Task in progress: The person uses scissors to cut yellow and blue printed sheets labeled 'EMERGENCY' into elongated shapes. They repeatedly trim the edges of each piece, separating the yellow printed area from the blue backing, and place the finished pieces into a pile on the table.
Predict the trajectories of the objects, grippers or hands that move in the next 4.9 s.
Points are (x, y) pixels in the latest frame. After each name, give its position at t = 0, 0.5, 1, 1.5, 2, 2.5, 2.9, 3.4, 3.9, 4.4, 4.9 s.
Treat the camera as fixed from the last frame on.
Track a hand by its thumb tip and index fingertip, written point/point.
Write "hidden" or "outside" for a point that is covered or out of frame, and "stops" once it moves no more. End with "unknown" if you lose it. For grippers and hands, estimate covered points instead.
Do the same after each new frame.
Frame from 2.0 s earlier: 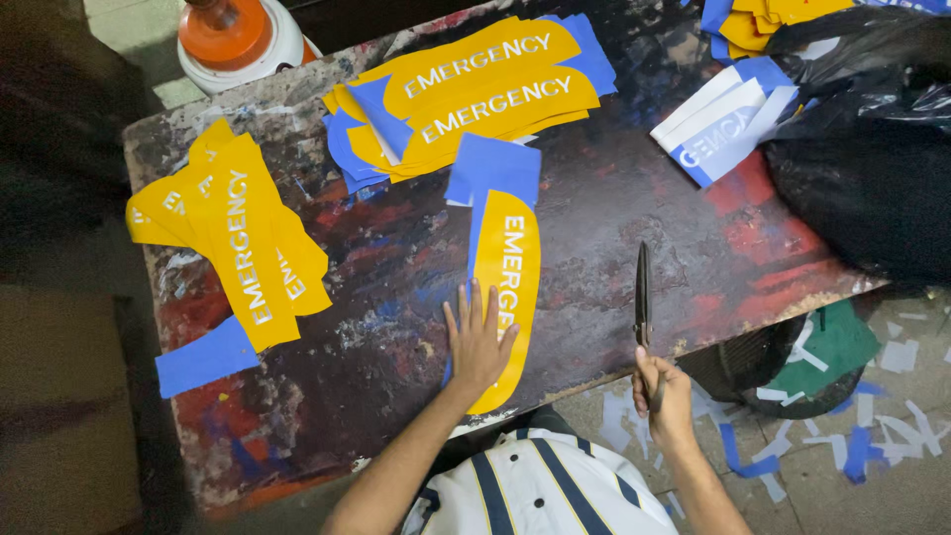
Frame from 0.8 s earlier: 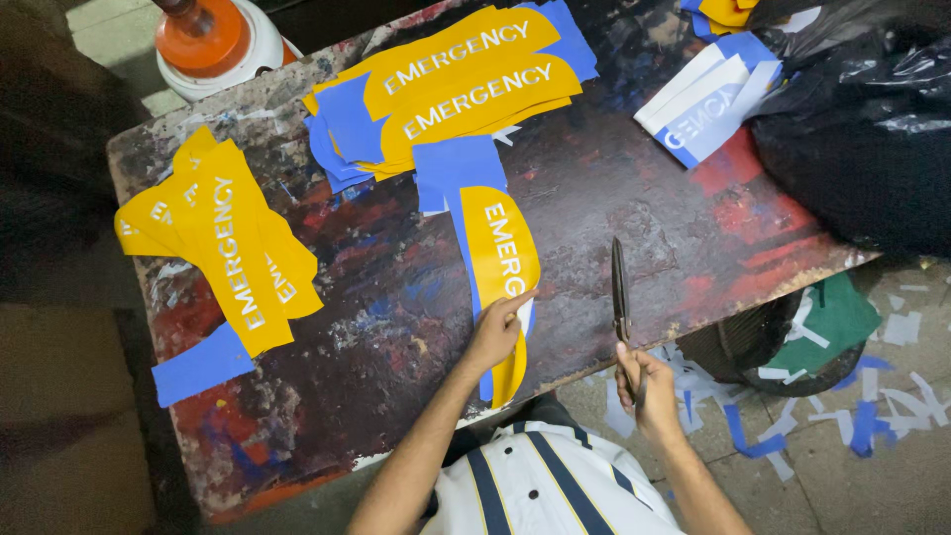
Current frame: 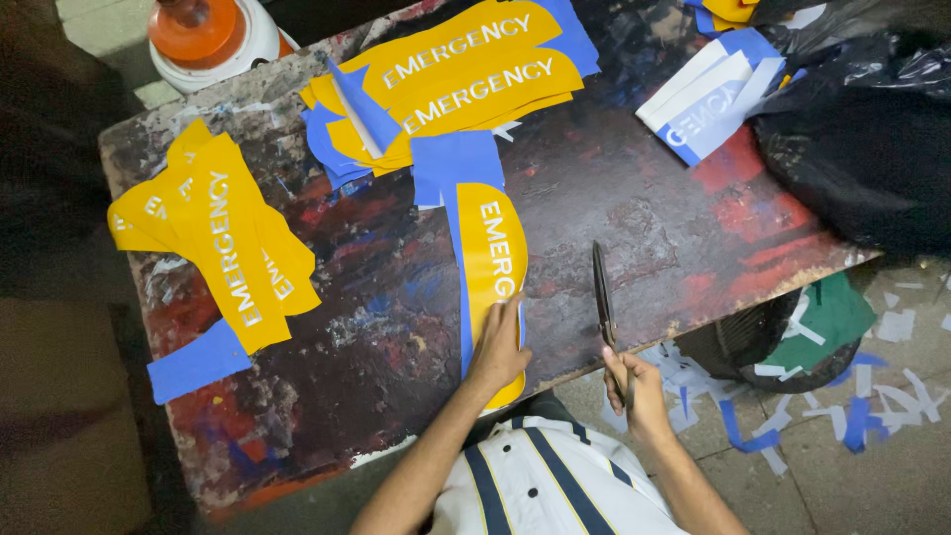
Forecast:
large dark metal scissors: (608, 324) (603, 325) (590, 367) (582, 360) (574, 357) (573, 356) (570, 343) (572, 338) (629, 328) (640, 317) (621, 317)
single yellow EMERGENCY label: (492, 288) (489, 291) (504, 257) (502, 257) (499, 256) (500, 258) (499, 256) (500, 257) (512, 261) (520, 273) (474, 231)
left hand: (522, 350)/(518, 296) (500, 345)/(503, 331) (551, 304)/(548, 287) (546, 302)/(543, 288) (546, 303)/(543, 288) (545, 303)/(543, 288) (545, 303)/(543, 287) (545, 302)/(542, 286) (511, 278)/(511, 229) (510, 289)/(488, 247) (502, 275)/(448, 257)
right hand: (610, 351)/(611, 379) (606, 351)/(608, 381) (598, 395)/(607, 427) (588, 379)/(598, 409) (571, 376)/(587, 405) (570, 379)/(586, 406) (568, 358)/(585, 388) (576, 358)/(582, 385) (629, 350)/(629, 378) (642, 340)/(641, 368) (621, 341)/(623, 370)

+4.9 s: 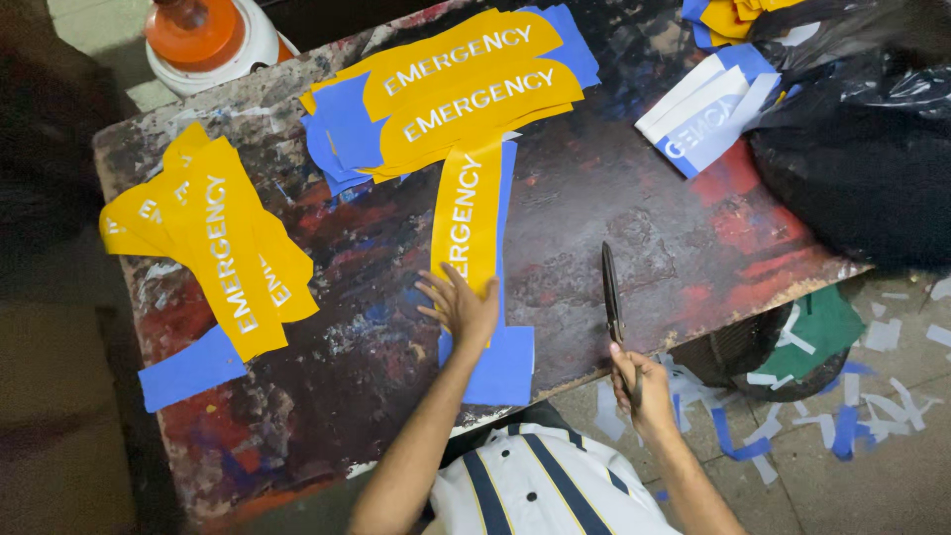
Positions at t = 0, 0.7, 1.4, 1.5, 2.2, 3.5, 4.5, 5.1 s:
large dark metal scissors: (615, 324) (601, 325) (586, 346) (584, 348) (561, 370) (513, 327) (492, 333) (484, 342)
left hand: (497, 282)/(443, 264) (509, 343)/(502, 308) (492, 318)/(486, 307) (490, 323)/(487, 312) (439, 327)/(435, 321) stops
right hand: (616, 348)/(618, 377) (603, 351)/(608, 380) (591, 371)/(605, 400) (590, 372)/(604, 400) (583, 384)/(608, 399) (539, 337)/(568, 333) (513, 348)/(543, 342) (495, 353)/(530, 353)

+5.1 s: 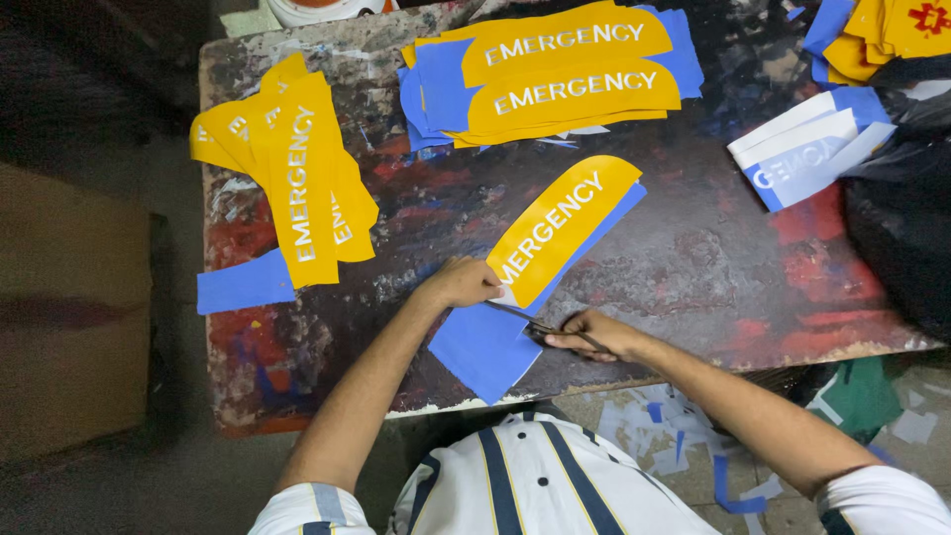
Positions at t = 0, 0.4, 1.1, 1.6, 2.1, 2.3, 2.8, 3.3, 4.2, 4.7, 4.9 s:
large dark metal scissors: (541, 327) (565, 344) (678, 390) (644, 419) (628, 406) (624, 402) (628, 406) (626, 407) (600, 388) stops
single yellow EMERGENCY label: (551, 230) (552, 229) (580, 249) (581, 249) (580, 249) (579, 250) (579, 254) (576, 249) (564, 252) stops
left hand: (498, 294)/(493, 291) (503, 287)/(498, 284) (604, 342)/(598, 324) (614, 345)/(613, 337) (600, 343)/(608, 328) (599, 337)/(614, 319) (608, 352)/(606, 320) (595, 339)/(594, 335) (578, 329)/(577, 297) stops
right hand: (549, 341)/(584, 350) (572, 366)/(602, 359) (682, 422)/(687, 455) (646, 449)/(651, 484) (629, 431)/(630, 465) (625, 427)/(625, 462) (632, 430)/(628, 462) (629, 434)/(626, 469) (596, 408)/(602, 442) stops

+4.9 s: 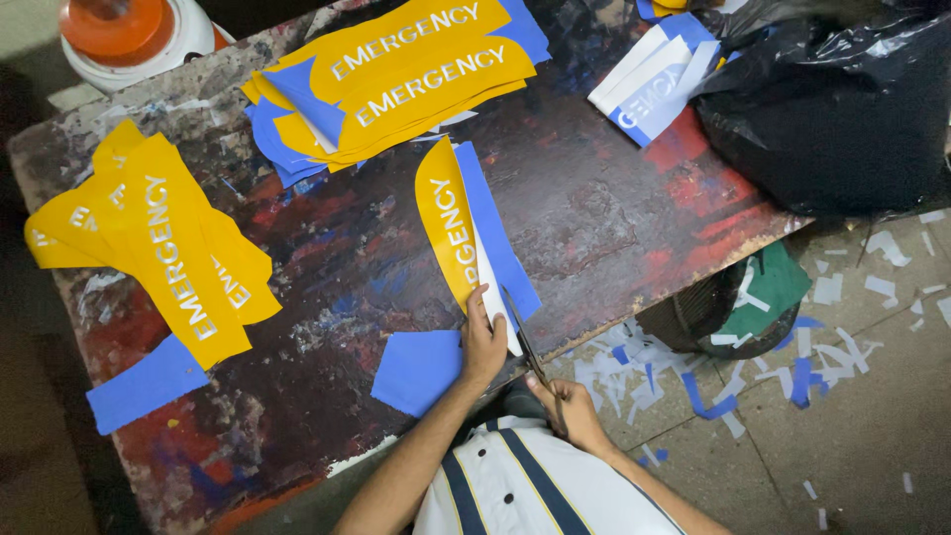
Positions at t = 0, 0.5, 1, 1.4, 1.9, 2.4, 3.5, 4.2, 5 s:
large dark metal scissors: (532, 358) (527, 347) (521, 340) (508, 319) (508, 313) (504, 307) (522, 333) (504, 320) (495, 301)
single yellow EMERGENCY label: (458, 245) (452, 245) (445, 249) (450, 253) (457, 259) (458, 257) (476, 306) (466, 300) (463, 298)
left hand: (497, 315)/(486, 285) (496, 316)/(482, 285) (490, 316)/(478, 285) (489, 324)/(477, 292) (493, 330)/(484, 298) (496, 331)/(486, 301) (469, 273)/(468, 262) (468, 271)/(459, 258) (468, 270)/(460, 258)
right hand: (532, 380)/(552, 412) (528, 366)/(539, 393) (519, 361)/(535, 385) (512, 342)/(526, 372) (511, 332)/(526, 361) (506, 329)/(517, 356) (529, 354)/(545, 382) (502, 339)/(517, 368) (488, 321)/(505, 349)

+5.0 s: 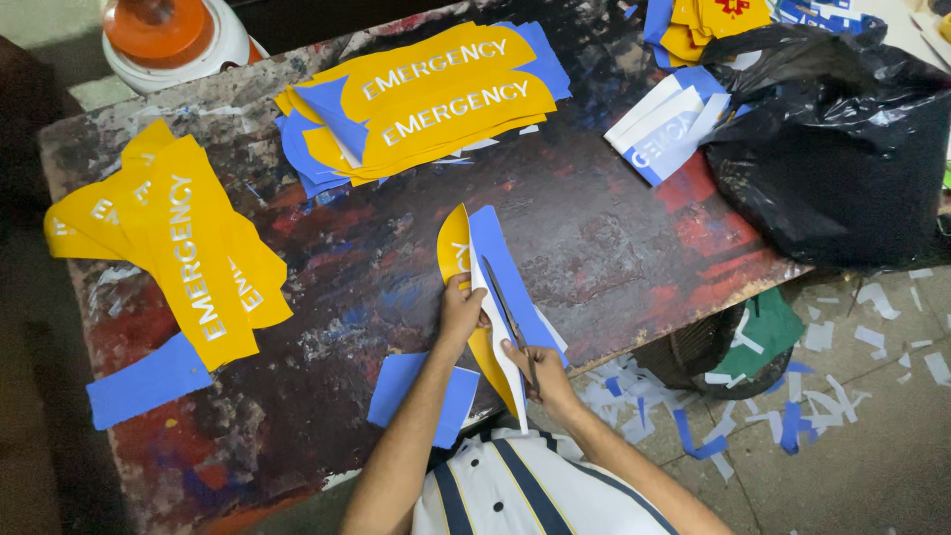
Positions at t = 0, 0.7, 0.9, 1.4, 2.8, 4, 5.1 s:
large dark metal scissors: (513, 324) (501, 306) (496, 291) (528, 291) (593, 324) (567, 353) (558, 328)
single yellow EMERGENCY label: (475, 318) (474, 320) (476, 323) (474, 323) (426, 271) (441, 297) (438, 297)
long blue strip offcut: (514, 284) (514, 284) (514, 284) (538, 281) (630, 301) hidden hidden
left hand: (483, 291)/(476, 279) (480, 291)/(472, 280) (480, 292)/(474, 282) (469, 291)/(465, 279) (514, 316)/(510, 313) (523, 268)/(517, 269) (518, 268)/(515, 270)
right hand: (505, 343)/(519, 372) (496, 323)/(506, 350) (493, 301)/(499, 330) (523, 300)/(537, 328) (592, 349)/(603, 374) (569, 374)/(574, 406) (559, 346)/(574, 376)

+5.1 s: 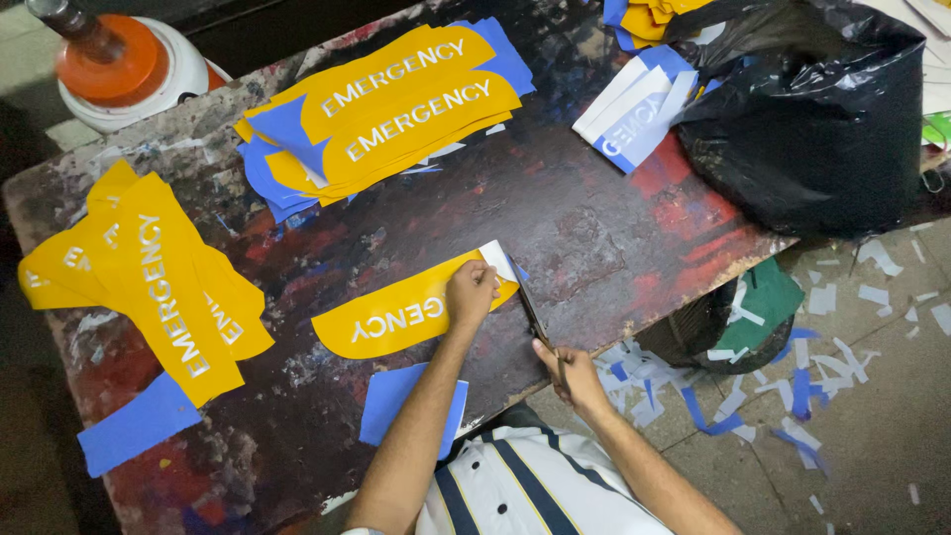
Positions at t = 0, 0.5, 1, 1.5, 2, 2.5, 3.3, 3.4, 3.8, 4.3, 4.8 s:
large dark metal scissors: (536, 325) (536, 328) (535, 323) (603, 309) (590, 303) (597, 302) (677, 303) (676, 306) (649, 284) (614, 287) (565, 335)
single yellow EMERGENCY label: (415, 306) (414, 307) (414, 305) (427, 298) (276, 255) (151, 290) stops
double yellow EMERGENCY sheet with blue backing: (397, 106) (397, 106) (397, 106) (397, 106) (397, 106) (397, 106) (406, 103) (407, 103) (405, 133) (447, 255) (440, 260)
left hand: (493, 269)/(491, 270) (492, 269)/(490, 270) (490, 269)/(488, 270) (451, 292)/(437, 264) (251, 288)/(240, 289) (319, 309)/(280, 284) (379, 177)/(337, 139) (377, 181)/(338, 148) (371, 217)/(363, 215) (532, 314)/(521, 296) (491, 347)/(456, 303)
right hand: (538, 343)/(557, 372) (536, 347)/(553, 374) (535, 339)/(552, 366) (601, 328)/(610, 355) (590, 323)/(600, 348) (597, 321)/(606, 347) (677, 324)/(679, 349) (673, 326)/(676, 351) (649, 306)/(653, 331) (617, 311)/(624, 334) (572, 357)/(589, 381)

